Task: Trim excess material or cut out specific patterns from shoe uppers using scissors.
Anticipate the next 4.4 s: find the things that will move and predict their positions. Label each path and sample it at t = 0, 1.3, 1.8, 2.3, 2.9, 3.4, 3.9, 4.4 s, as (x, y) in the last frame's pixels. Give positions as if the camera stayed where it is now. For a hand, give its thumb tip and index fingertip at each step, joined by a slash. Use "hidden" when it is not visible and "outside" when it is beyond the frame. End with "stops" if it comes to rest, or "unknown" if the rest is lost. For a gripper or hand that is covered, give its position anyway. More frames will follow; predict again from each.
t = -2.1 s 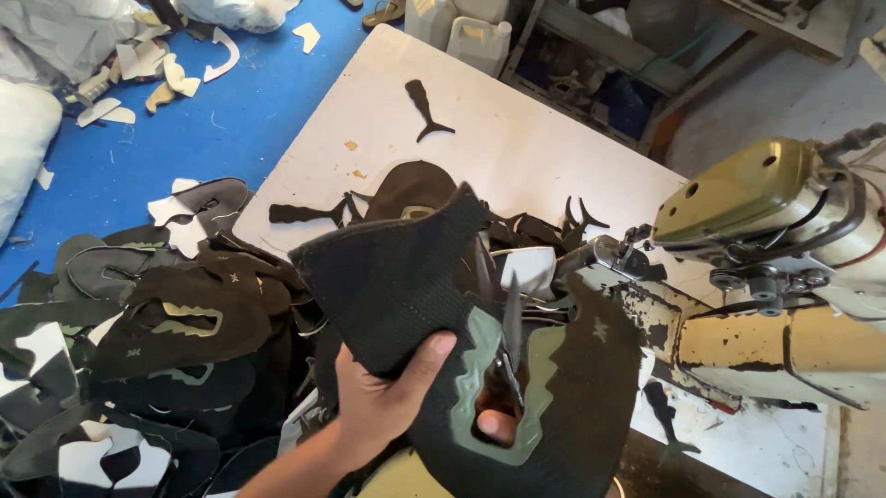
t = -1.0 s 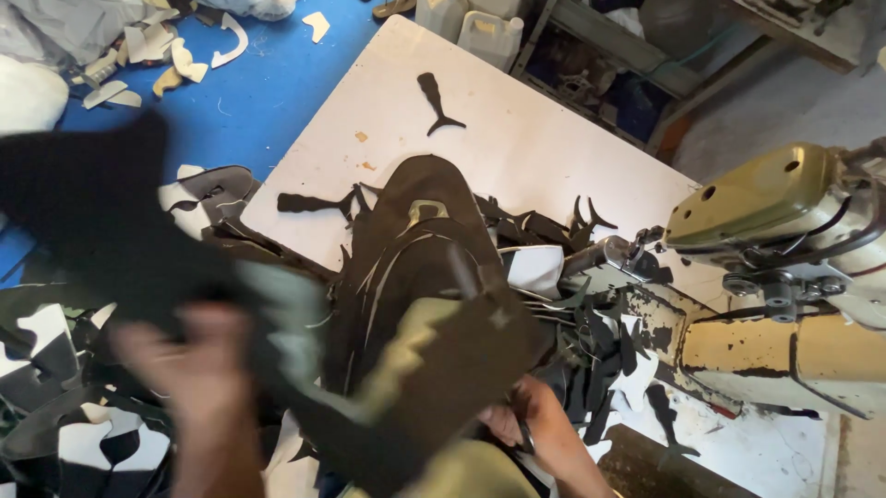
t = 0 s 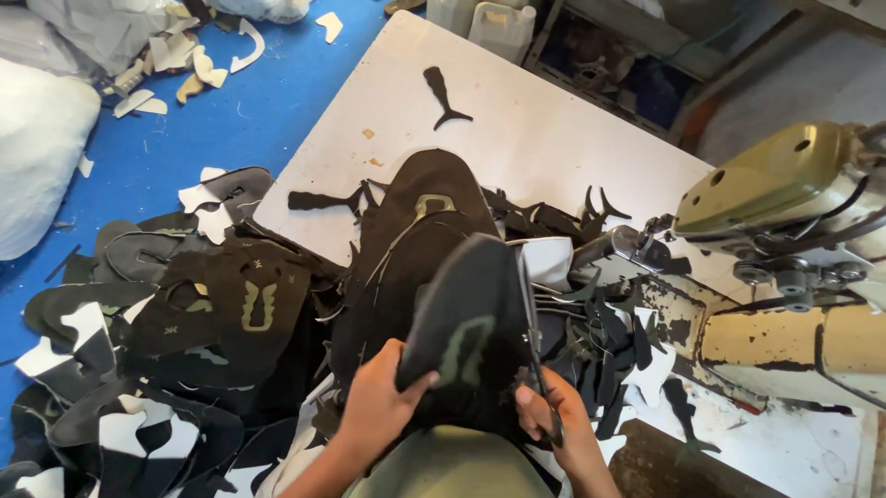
metal scissors: (536, 353) hidden (512, 314) (518, 322) (507, 352) (509, 360) (504, 351) (508, 358)
black shoe upper with green trim: (464, 339) (431, 227) (439, 233) (444, 242) (461, 246) (472, 256) (462, 256) (473, 270)
left hand: (428, 371)/(402, 343) (473, 310)/(472, 292) (459, 292)/(455, 269) (463, 315)/(461, 301) (428, 286)/(431, 279) (443, 299)/(444, 274) (443, 288)/(443, 260) (447, 302)/(448, 261)

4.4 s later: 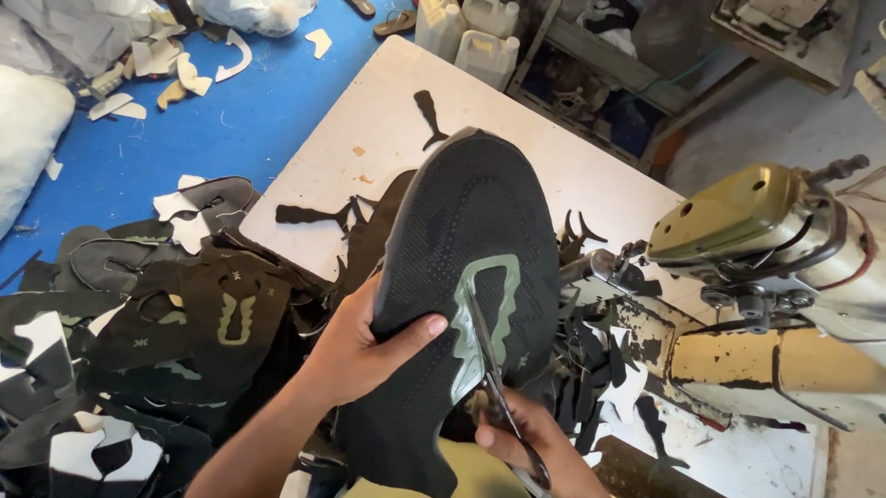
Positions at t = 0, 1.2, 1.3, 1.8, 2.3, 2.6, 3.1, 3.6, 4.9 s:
metal scissors: (493, 380) (503, 373) (503, 373) (501, 375) (495, 381) (499, 373) (497, 365) (507, 349) (493, 376)
black shoe upper with green trim: (468, 297) (480, 303) (476, 303) (472, 313) (473, 319) (474, 318) (474, 311) (480, 307) (478, 329)
left hand: (439, 327)/(440, 286) (446, 317)/(439, 259) (445, 315)/(440, 257) (450, 323)/(448, 273) (449, 325)/(447, 283) (451, 326)/(451, 285) (451, 329)/(449, 282) (459, 337)/(456, 294) (441, 318)/(434, 285)
right hand: (479, 432)/(471, 409) (484, 429)/(486, 427) (484, 426)/(491, 428) (511, 442)/(486, 428) (505, 448)/(470, 403) (527, 439)/(471, 396) (489, 424)/(473, 396) (497, 429)/(471, 358) (497, 442)/(472, 372)

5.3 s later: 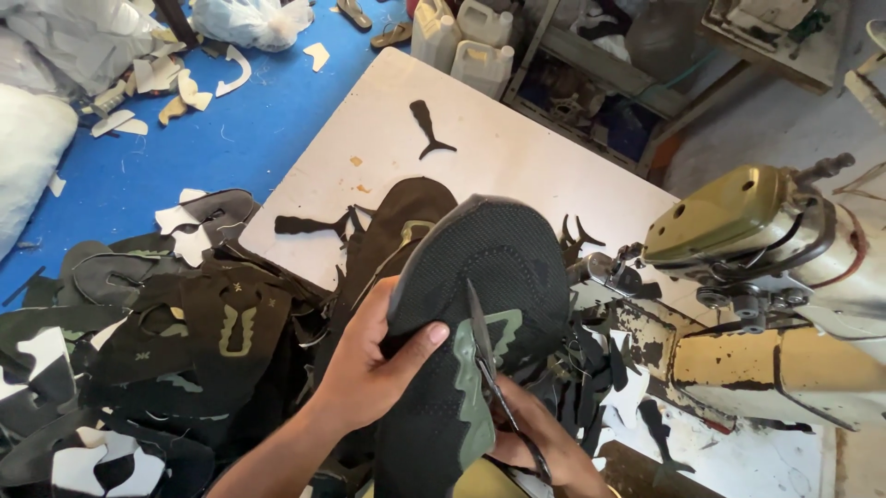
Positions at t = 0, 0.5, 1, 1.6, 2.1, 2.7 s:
metal scissors: (489, 373) (491, 361) (507, 343) (500, 363) (504, 385) (496, 356)
black shoe upper with green trim: (471, 339) (474, 334) (496, 323) (479, 336) (478, 349) (482, 334)
left hand: (441, 328)/(437, 295) (443, 323)/(440, 287) (436, 317)/(433, 275) (436, 326)/(435, 299) (438, 333)/(438, 298) (424, 332)/(422, 273)
right hand: (486, 437)/(463, 374) (488, 435)/(473, 359) (533, 403)/(486, 355) (523, 417)/(486, 366) (518, 455)/(488, 379) (514, 405)/(487, 378)

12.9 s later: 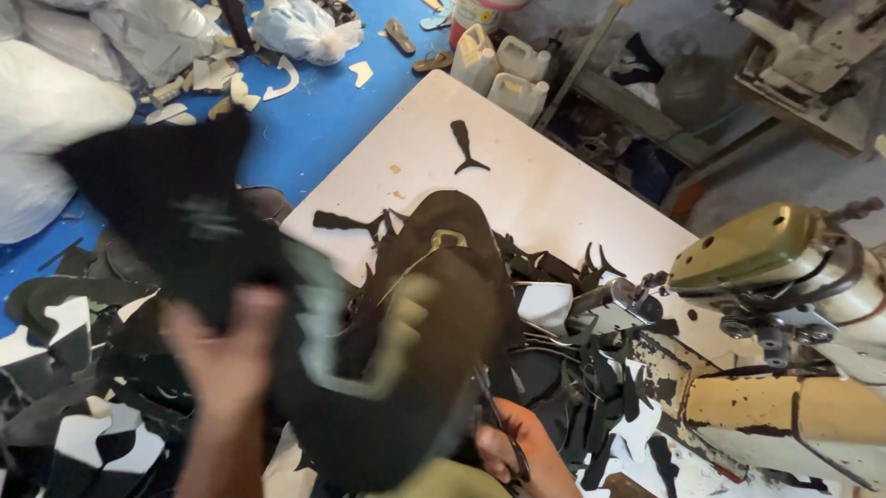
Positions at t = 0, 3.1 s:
black shoe upper with green trim: (312, 325) (231, 314)
left hand: (266, 293)/(243, 273) (457, 321)/(454, 302)

